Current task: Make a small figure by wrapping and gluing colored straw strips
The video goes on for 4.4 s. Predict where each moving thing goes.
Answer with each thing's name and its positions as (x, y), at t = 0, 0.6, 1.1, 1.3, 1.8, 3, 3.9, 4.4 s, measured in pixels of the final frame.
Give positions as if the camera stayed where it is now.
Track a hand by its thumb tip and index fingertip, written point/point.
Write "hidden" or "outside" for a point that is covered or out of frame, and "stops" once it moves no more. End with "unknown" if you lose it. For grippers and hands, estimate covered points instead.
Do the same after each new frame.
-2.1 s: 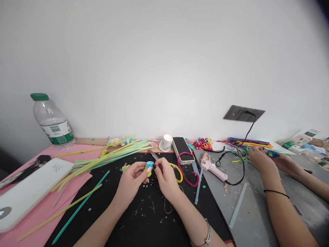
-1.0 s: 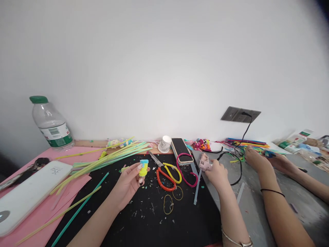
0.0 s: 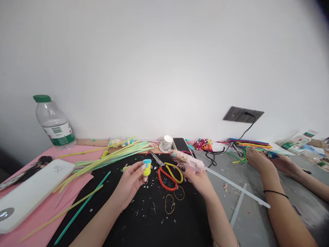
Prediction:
small blue and yellow figure: (147, 167) (148, 167) (147, 167) (147, 167) (146, 167) (151, 169) (154, 173) (152, 172)
pink hot glue gun: (189, 162) (182, 166) (176, 169) (173, 170) (180, 166) (212, 168) stops
left hand: (146, 166)/(148, 163) (146, 166)/(148, 164) (146, 166)/(147, 164) (146, 166)/(147, 164) (145, 165)/(146, 163) (151, 169)/(152, 166) (154, 172)/(157, 168) (152, 170)/(155, 167)

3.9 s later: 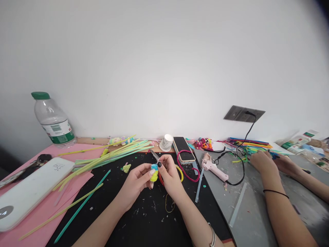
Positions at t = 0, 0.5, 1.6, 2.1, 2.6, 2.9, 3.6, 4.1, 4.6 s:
left hand: (154, 170)/(157, 167) (152, 168)/(156, 165) (152, 169)/(156, 165) (152, 170)/(156, 169) (152, 171)/(156, 169) (152, 171)/(156, 170) (154, 173)/(155, 169) (155, 173)/(152, 171) (154, 175)/(152, 171)
right hand: (159, 164)/(159, 162) (160, 167)/(162, 163) (159, 168)/(162, 165) (159, 170)/(153, 163) (159, 171)/(154, 167) (159, 170)/(153, 166) (158, 168)/(153, 164) (160, 168)/(152, 163) (160, 169)/(152, 166)

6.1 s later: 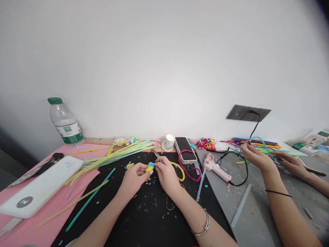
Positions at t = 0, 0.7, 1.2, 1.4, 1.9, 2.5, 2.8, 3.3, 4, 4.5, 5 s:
left hand: (154, 172)/(150, 170) (153, 171)/(149, 161) (153, 172)/(151, 165) (153, 172)/(150, 165) (153, 172)/(151, 165) (152, 168)/(150, 163) (150, 165)/(147, 161) (148, 164)/(146, 160) (150, 165)/(148, 160) (151, 168)/(149, 161) (152, 168)/(150, 161)
right hand: (158, 167)/(152, 167) (157, 166)/(151, 168) (158, 167)/(152, 168) (158, 167)/(152, 168) (157, 167)/(151, 168) (159, 167)/(153, 162) (161, 164)/(156, 157) (163, 166)/(158, 168) (160, 164)/(154, 159) (159, 165)/(152, 162) (159, 165)/(152, 163)

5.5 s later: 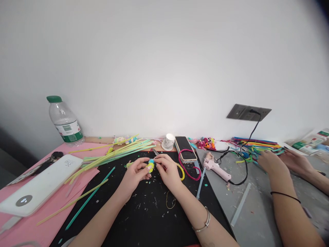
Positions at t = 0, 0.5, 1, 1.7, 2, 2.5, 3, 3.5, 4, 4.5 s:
small blue and yellow figure: (151, 165) (151, 165) (151, 166) (150, 166) (150, 166) (150, 166) (147, 162) (143, 156) (145, 159) (151, 153)
left hand: (151, 166)/(150, 160) (150, 165)/(150, 160) (151, 166)/(151, 160) (153, 168)/(150, 160) (152, 169)/(151, 161) (151, 168)/(149, 160) (149, 165)/(145, 157) (142, 159)/(141, 153) (149, 161)/(144, 152) (152, 156)/(148, 146)
right hand: (158, 164)/(152, 162) (158, 163)/(152, 162) (158, 164)/(153, 165) (157, 165)/(153, 166) (157, 165)/(154, 168) (157, 165)/(154, 167) (160, 162)/(154, 158) stops

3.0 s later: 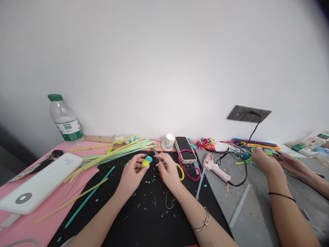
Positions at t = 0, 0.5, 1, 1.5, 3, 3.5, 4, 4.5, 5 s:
small blue and yellow figure: (147, 161) (143, 155) (145, 159) (151, 153) (149, 155) (150, 151) stops
bundle of pale yellow and green strips: (110, 156) (110, 156) (110, 156) (110, 156) (110, 156) (110, 156) (110, 156) (111, 155) (118, 163)
left hand: (149, 165)/(145, 156) (142, 158)/(141, 152) (149, 161)/(144, 151) (152, 155)/(148, 146) (148, 157)/(144, 147) (144, 154)/(143, 146) (133, 154)/(133, 152) (131, 148)/(132, 146) (149, 159)/(152, 160)
right hand: (160, 162)/(154, 158) (162, 160)/(157, 158) (162, 160)/(157, 157) (162, 160)/(156, 157) (161, 161)/(156, 158) (161, 162)/(156, 163) (160, 162)/(158, 169) (160, 162)/(158, 168) (161, 158)/(155, 159)

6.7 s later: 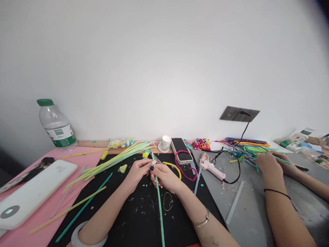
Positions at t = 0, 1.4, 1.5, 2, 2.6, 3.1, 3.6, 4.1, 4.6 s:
single mint green strip: (159, 196) (181, 181) (181, 171) (167, 158) (170, 157) stops
left hand: (155, 162)/(157, 166) (150, 158)/(149, 165) (152, 159)/(150, 167) (157, 168)/(151, 175) (146, 157)/(143, 159) (147, 158)/(146, 150) (149, 160)/(146, 154) (152, 157)/(147, 148) (150, 158)/(148, 146)
right hand: (152, 167)/(153, 177) (156, 164)/(155, 173) (158, 162)/(157, 172) (160, 162)/(162, 171) (166, 158)/(168, 167) stops

